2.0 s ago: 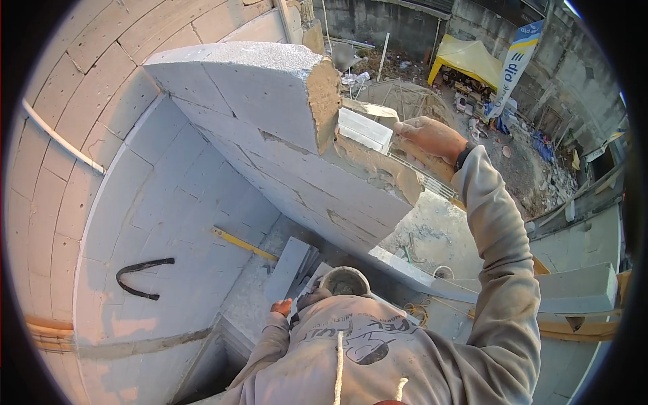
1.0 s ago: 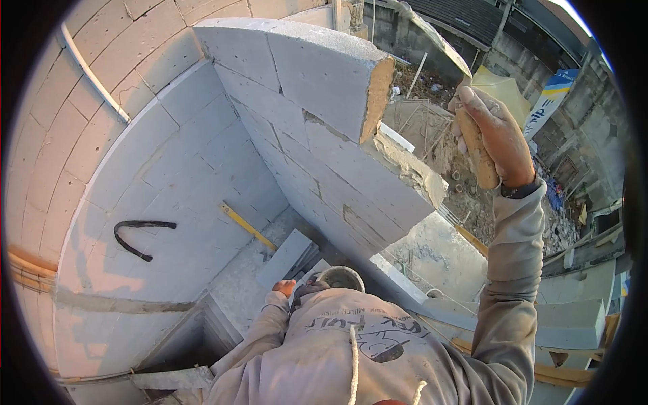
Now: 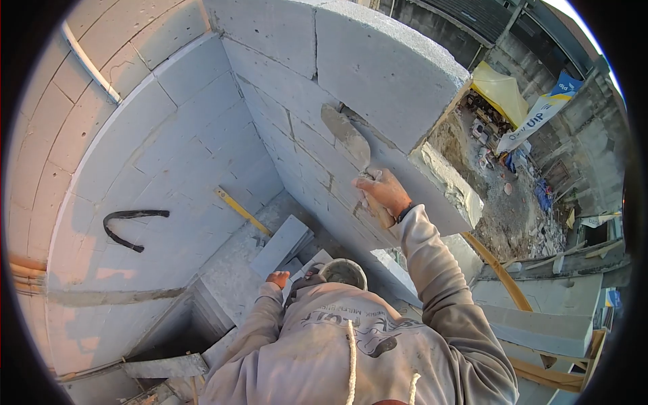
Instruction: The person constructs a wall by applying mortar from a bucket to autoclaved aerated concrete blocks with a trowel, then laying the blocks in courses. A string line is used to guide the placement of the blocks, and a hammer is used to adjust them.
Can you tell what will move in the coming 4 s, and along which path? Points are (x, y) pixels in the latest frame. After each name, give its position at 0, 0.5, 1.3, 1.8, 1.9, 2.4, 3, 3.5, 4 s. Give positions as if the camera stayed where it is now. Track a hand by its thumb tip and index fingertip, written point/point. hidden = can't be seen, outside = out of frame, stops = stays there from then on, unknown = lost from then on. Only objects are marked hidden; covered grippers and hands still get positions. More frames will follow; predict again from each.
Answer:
mortar trowel with wooden handle: (355, 150) (368, 152) (363, 154) (368, 173) (375, 178) (341, 170) (362, 165) (397, 193) (395, 215)
left hand: (286, 276)/(288, 278) (287, 259)/(285, 261) (295, 248)/(294, 248) (284, 252)/(282, 255) (285, 250)/(282, 252) (285, 245)/(282, 245) (283, 247)/(281, 248) (290, 245)/(287, 246) (300, 251)/(296, 250)
right hand: (357, 183)/(361, 186) (367, 188)/(369, 195) (353, 187)/(357, 195) (355, 205)/(353, 216) (359, 212)/(358, 223) (340, 206)/(352, 198) (357, 203)/(370, 196) (389, 225)/(403, 220) (398, 248)/(409, 240)

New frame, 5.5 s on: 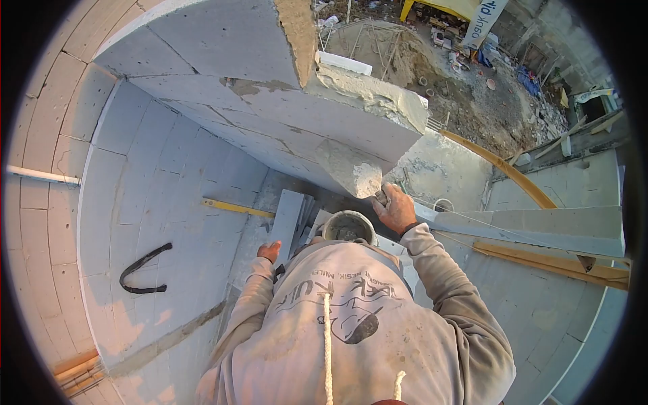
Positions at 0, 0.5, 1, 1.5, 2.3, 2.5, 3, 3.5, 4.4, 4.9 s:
mortar trowel with wooden handle: (361, 177) (354, 190) (263, 151) (206, 108) (115, 59) (119, 85) (135, 16) outside outside outside
left hand: (277, 241)/(278, 246) (290, 236)/(290, 238) (287, 240)/(286, 244) (275, 235)/(275, 240) (273, 234)/(274, 234) (269, 229)/(270, 229) (262, 229)/(265, 234) stops
right hand: (375, 202)/(384, 193) (376, 214)/(383, 206) (288, 186)/(303, 174) (220, 157)/(239, 150) (117, 65)/(135, 80) (120, 102)/(141, 118) (147, 70)/(144, 33) outside outside outside

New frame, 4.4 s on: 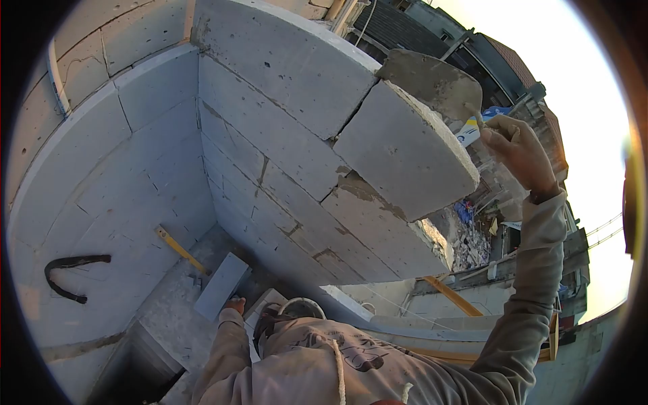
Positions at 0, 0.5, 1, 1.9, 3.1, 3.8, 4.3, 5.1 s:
mortar trowel with wooden handle: (453, 95) (437, 111) (454, 95) (432, 106) (456, 100) (408, 140) (390, 143) (411, 182)
right hand: (483, 134)/(487, 135) (474, 106)/(476, 124) (487, 106)/(495, 124) (458, 110)/(471, 125) (483, 95)/(494, 117) (416, 208)/(429, 200) (349, 193)/(370, 185) (377, 233)/(392, 225)

